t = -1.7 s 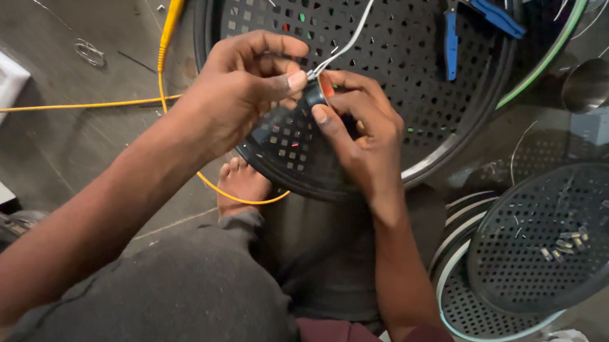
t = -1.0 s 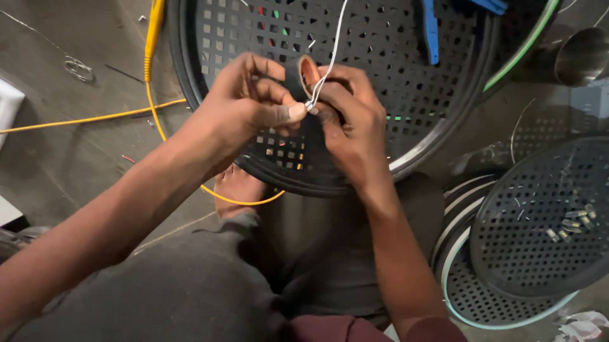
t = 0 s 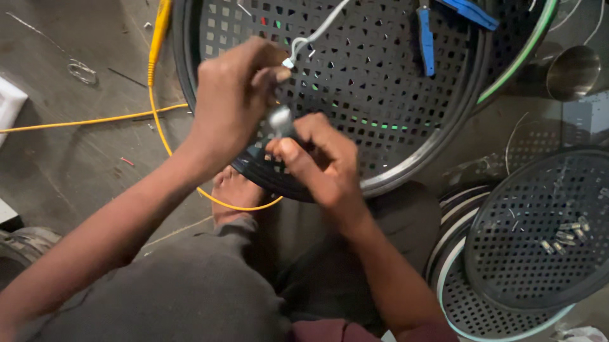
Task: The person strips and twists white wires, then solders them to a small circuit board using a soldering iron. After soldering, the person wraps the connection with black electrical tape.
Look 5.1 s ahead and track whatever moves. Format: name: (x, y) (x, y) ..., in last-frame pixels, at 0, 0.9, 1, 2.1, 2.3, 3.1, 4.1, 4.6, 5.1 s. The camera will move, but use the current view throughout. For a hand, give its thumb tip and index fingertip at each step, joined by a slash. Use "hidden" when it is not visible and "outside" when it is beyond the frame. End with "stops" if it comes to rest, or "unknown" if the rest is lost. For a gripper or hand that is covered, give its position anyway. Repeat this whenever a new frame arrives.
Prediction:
black electrical tape roll with orange core: (281, 125) (302, 94) (301, 94) (298, 64) (292, 64) (295, 87) (292, 73) (289, 90) (292, 99)
white wire with small metal connector: (322, 30) (341, 33) (342, 35) (336, 34) (334, 33) (340, 44) (337, 38) (337, 50) (334, 37)
left hand: (274, 72)/(278, 57) (271, 63)/(282, 78) (275, 68)/(281, 79) (281, 75)/(282, 85) (286, 85)/(279, 85) (281, 103)/(278, 55) (285, 108)/(287, 79) (273, 103)/(276, 70) (251, 77)/(259, 61)
right hand: (289, 144)/(284, 144) (311, 118)/(311, 101) (311, 119)/(310, 101) (301, 87)/(303, 79) (302, 87)/(300, 79) (300, 103)/(295, 109) (309, 104)/(310, 88) (296, 110)/(293, 101) (293, 106)/(304, 125)

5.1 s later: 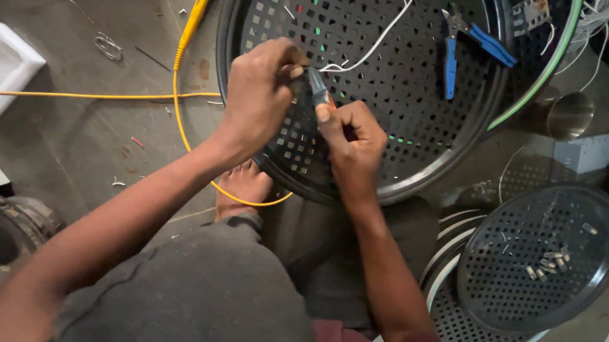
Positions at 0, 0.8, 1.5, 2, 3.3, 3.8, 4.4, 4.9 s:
black electrical tape roll with orange core: (324, 101) (316, 88) (322, 103) (324, 104) hidden hidden hidden (392, 108)
white wire with small metal connector: (372, 49) (371, 57) (365, 53) (368, 49) (378, 53) (367, 60) (409, 45) (412, 29)
left hand: (288, 75)/(299, 61) (310, 113)/(315, 96) (302, 91)/(316, 92) (312, 93)/(317, 95) (334, 114)/(342, 75) (323, 114)/(325, 89) (405, 21)/(397, 14) (387, 7)/(374, 18)
right hand: (325, 106)/(331, 126) (336, 104)/(344, 86) (327, 114)/(335, 123) (330, 116)/(336, 124) (332, 117)/(339, 109) (337, 124)/(342, 130) (351, 73)/(346, 76) (410, 55)/(379, 65)

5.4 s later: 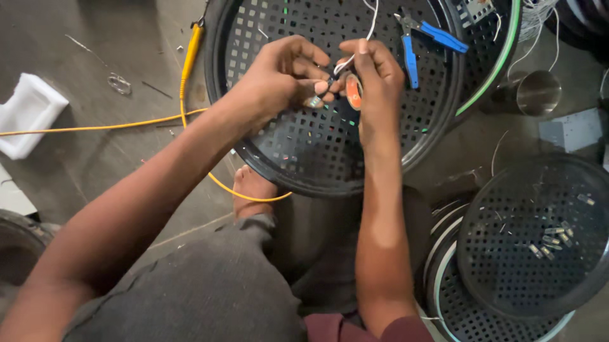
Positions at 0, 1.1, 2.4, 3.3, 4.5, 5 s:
black electrical tape roll with orange core: (355, 91) hidden (347, 109) (353, 114) (358, 116) (359, 115)
white wire with small metal connector: (368, 38) (378, 48) (382, 40) (384, 47) (373, 38) (384, 46)
left hand: (323, 83)/(324, 62) (322, 58)/(314, 32) (335, 69)/(327, 55) (340, 91)/(341, 102) (336, 84)/(337, 96) (333, 87)/(340, 90)
right hand: (363, 50)/(346, 56) (334, 62)/(333, 63) (350, 66)/(343, 61) (360, 71)/(349, 81) (361, 75)/(350, 72) (358, 78)/(352, 70)

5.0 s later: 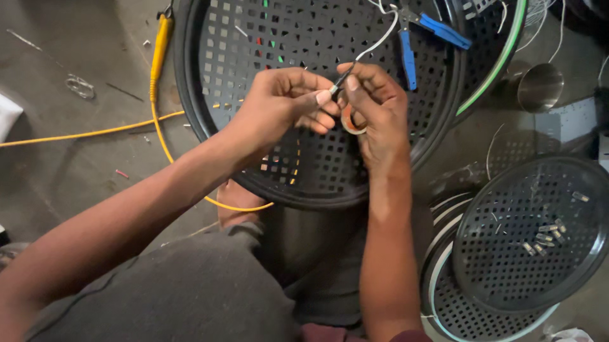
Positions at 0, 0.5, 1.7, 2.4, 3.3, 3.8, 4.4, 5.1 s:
white wire with small metal connector: (380, 42) (383, 42) (330, 44) (370, 49) (365, 95) (360, 82) (362, 80) (358, 89)
left hand: (324, 91)/(332, 92) (327, 96)/(329, 95) outside (332, 21)/(333, 35) outside outside/(357, 3) outside/(363, 1) outside
right hand: (351, 79)/(345, 70) (350, 78)/(342, 73) (315, 128)/(319, 121) (323, 101)/(324, 101) (379, 9)/outside (374, 6)/outside outside outside/(388, 9)

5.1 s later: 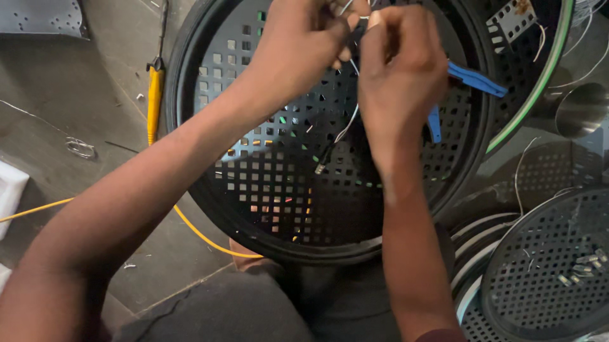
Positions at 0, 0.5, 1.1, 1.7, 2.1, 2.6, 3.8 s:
black electrical tape roll with orange core: hidden (404, 51) (383, 81) (379, 88) (371, 87) (381, 80) (306, 67)
white wire with small metal connector: (356, 110) (357, 94) (359, 88) (348, 89) (341, 93) (354, 82) (351, 91)
left hand: (354, 17)/(359, 14) (334, 21)/(355, 15) (336, 16)/(355, 12) (323, 33)/(343, 25) (330, 15)/(340, 20) (317, 15)/outside (334, 103)/(314, 62)
right hand: (382, 15)/(382, 27) (378, 13)/(391, 5) (424, 1)/(382, 31) (380, 11)/(357, 28) (364, 17)/(352, 19) outside/(377, 13) (371, 72)/(402, 42)

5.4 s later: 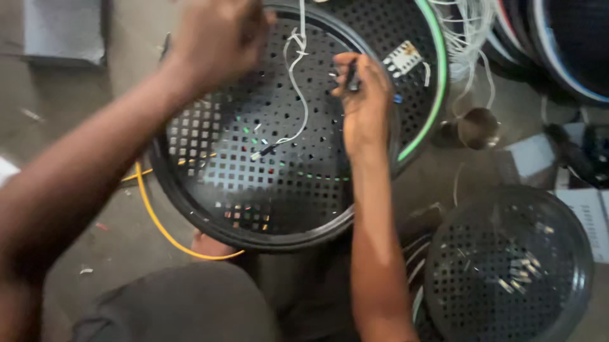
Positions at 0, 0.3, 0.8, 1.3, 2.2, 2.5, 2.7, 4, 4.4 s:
white wire with small metal connector: (304, 103) (304, 103) (304, 108) (304, 107) (309, 109) (309, 114) (309, 114) (316, 106) (316, 107)
short strip of black electrical tape: (351, 74) (347, 72) (325, 79) (329, 67) (330, 59) (322, 58) (314, 62) stops
left hand: (265, 17)/(252, 16) (281, 78)/(271, 75) (302, 54)/(286, 59) (305, 53)/(301, 66) (301, 55)/(312, 49) (312, 61)/(316, 47) (309, 58)/(315, 44) (307, 75)/(319, 37) (307, 83)/(317, 44)
right hand: (358, 56)/(335, 56) (349, 57)/(353, 35) (330, 66)/(339, 54) (342, 61)/(352, 51) (337, 59)/(353, 57) (324, 63)/(349, 55) (323, 61)/(346, 58) (319, 63)/(356, 40) (319, 66)/(350, 39)

